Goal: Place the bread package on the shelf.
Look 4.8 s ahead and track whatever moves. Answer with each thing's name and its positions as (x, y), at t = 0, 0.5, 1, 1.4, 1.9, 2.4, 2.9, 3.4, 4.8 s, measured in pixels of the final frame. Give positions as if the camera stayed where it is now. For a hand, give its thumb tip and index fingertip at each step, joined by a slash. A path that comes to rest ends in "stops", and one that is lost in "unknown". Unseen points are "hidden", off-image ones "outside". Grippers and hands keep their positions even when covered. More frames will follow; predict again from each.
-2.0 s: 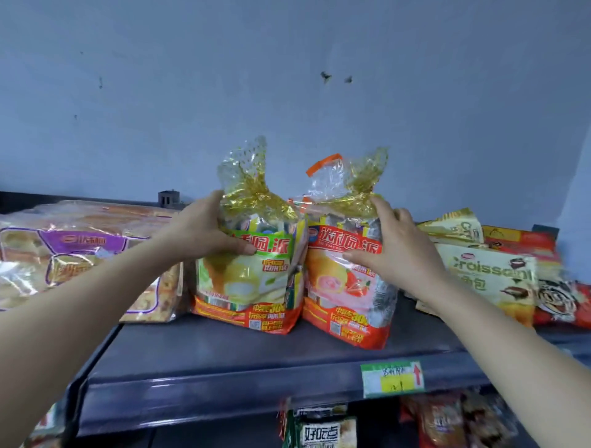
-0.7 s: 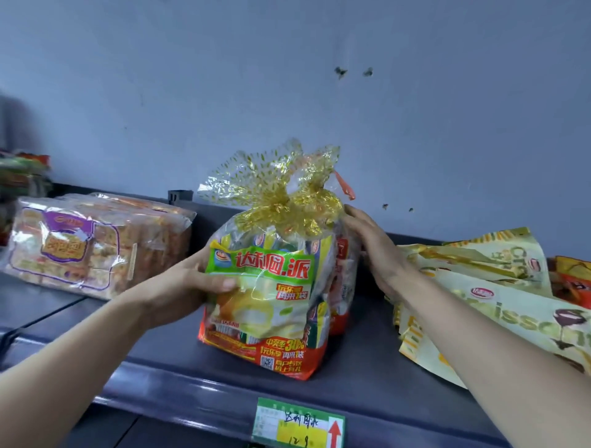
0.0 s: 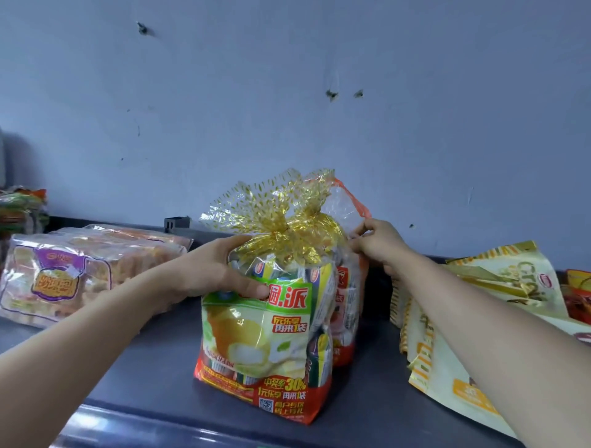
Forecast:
green-label pie bag with gold top: (268, 319) (288, 316) (308, 308) (314, 312) (316, 307) (331, 312) stops
pink-label pie bag with gold top: (346, 300) (357, 287) hidden hidden hidden hidden (380, 277) stops
bunch of yellow croissant packages: (480, 342) (480, 342) (480, 342) (480, 342) (480, 342) (515, 367) (540, 376) (568, 381) (562, 385)
left hand: (276, 299)/(271, 238) (307, 296)/(276, 239) (325, 283)/(286, 232) (317, 301)/(296, 242) (301, 294)/(278, 242) (344, 255)/(318, 181) (324, 309)/(316, 240) (537, 359)/(480, 288) (572, 379)/(512, 309)
right hand: (349, 245)/(353, 240) (358, 245)/(359, 236) (352, 220)/(354, 230) (354, 244)/(362, 245) (359, 256)/(368, 237) (516, 366)/(517, 296) (520, 366)/(501, 292) (524, 369)/(514, 306) (541, 277)/(545, 276)

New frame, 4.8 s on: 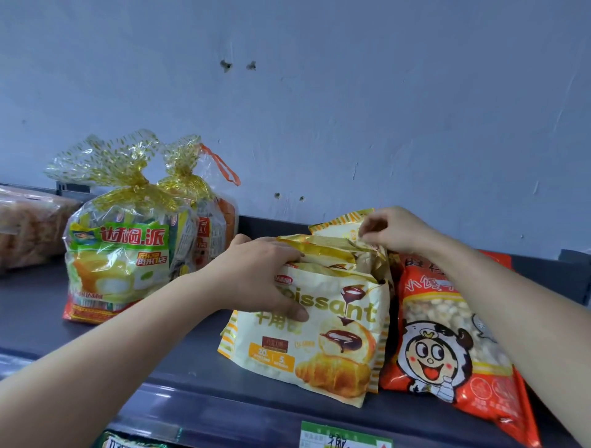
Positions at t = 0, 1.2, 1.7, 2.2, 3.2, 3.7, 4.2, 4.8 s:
bunch of yellow croissant packages: (309, 319) (322, 308) (316, 310) (314, 305) (337, 313) (351, 313) (348, 316) (347, 316)
red Want Want snack bag with sticker: (457, 342) (457, 342) (457, 342) (457, 342) (457, 342) (457, 342) (457, 342) (486, 360)
left hand: (315, 313)/(307, 260) (324, 310)/(309, 253) (280, 223)/(273, 214) (284, 231)/(297, 254) (312, 237)/(312, 231) unknown
right hand: (364, 239)/(361, 236) (325, 220)/(334, 235) (355, 298)/(321, 252) (338, 294)/(324, 245) (356, 302)/(344, 245) (371, 302)/(353, 248) (371, 307)/(358, 246) (479, 302)/(503, 305)

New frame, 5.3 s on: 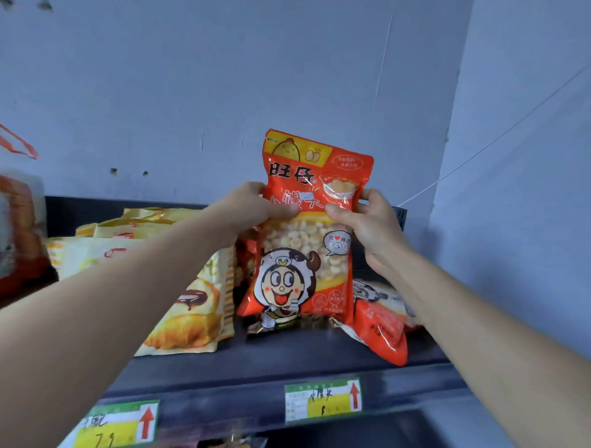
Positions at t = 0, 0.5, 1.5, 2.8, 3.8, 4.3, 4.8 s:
red Want Want snack bag with sticker: (305, 236) (319, 248) (340, 238) (301, 259) (283, 244) (293, 241) (304, 241)
red Want Want snack bag: (379, 314) (393, 313) (386, 251) (340, 264) (328, 263) (334, 264) (340, 262)
red Want Want snack bag: (248, 263) (248, 263) (248, 263) (352, 259) hidden hidden (343, 163)
left hand: (303, 209)/(277, 198) (301, 222)/(293, 214) (316, 190)/(319, 187) (280, 196)/(278, 192) (261, 190)/(265, 190) (269, 192)/(272, 192) (276, 190)/(279, 189)
right hand: (325, 206)/(342, 195) (373, 284)/(407, 309) (364, 140)/(356, 136) (332, 207)/(322, 212) unknown

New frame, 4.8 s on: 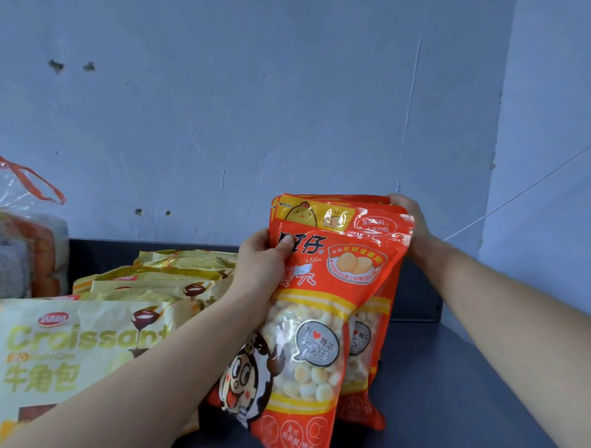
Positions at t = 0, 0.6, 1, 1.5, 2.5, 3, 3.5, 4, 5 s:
red Want Want snack bag with sticker: (314, 319) (328, 307) (324, 306) (340, 303) (350, 289) (345, 289) (347, 298) (351, 294) (355, 289)
red Want Want snack bag: (369, 323) (344, 203) (343, 202) (339, 204) (291, 235) (288, 229) (333, 202) (337, 197) (299, 233)
red Want Want snack bag: (369, 201) (340, 197) (338, 196) (340, 197) (360, 198) (373, 198) (373, 198) (373, 198) hidden
left hand: (292, 234)/(296, 232) (289, 230)/(296, 232) (330, 275)/(285, 254) (350, 362)/(304, 303) (346, 365)/(298, 255) (340, 304)/(313, 239) (345, 306)/(326, 247) (359, 331)/(314, 228) (349, 359)/(318, 247)
right hand: (378, 207)/(376, 213) (371, 234)/(367, 244) (374, 257)/(366, 267) (363, 267)/(358, 275) (373, 235)/(372, 216) (360, 235)/(366, 236) (361, 244)/(368, 229) (371, 231)/(381, 223) (372, 255)/(396, 221)

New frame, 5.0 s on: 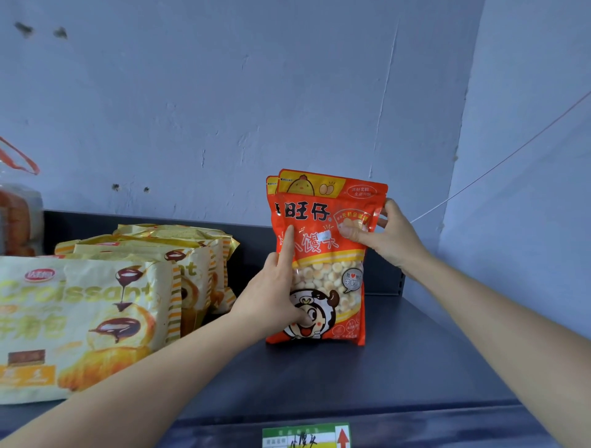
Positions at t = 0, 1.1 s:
red Want Want snack bag: (274, 208) (272, 226)
left hand: (315, 320)/(291, 221) (281, 312)/(278, 258)
right hand: (338, 228)/(363, 201) (332, 314)/(335, 289)

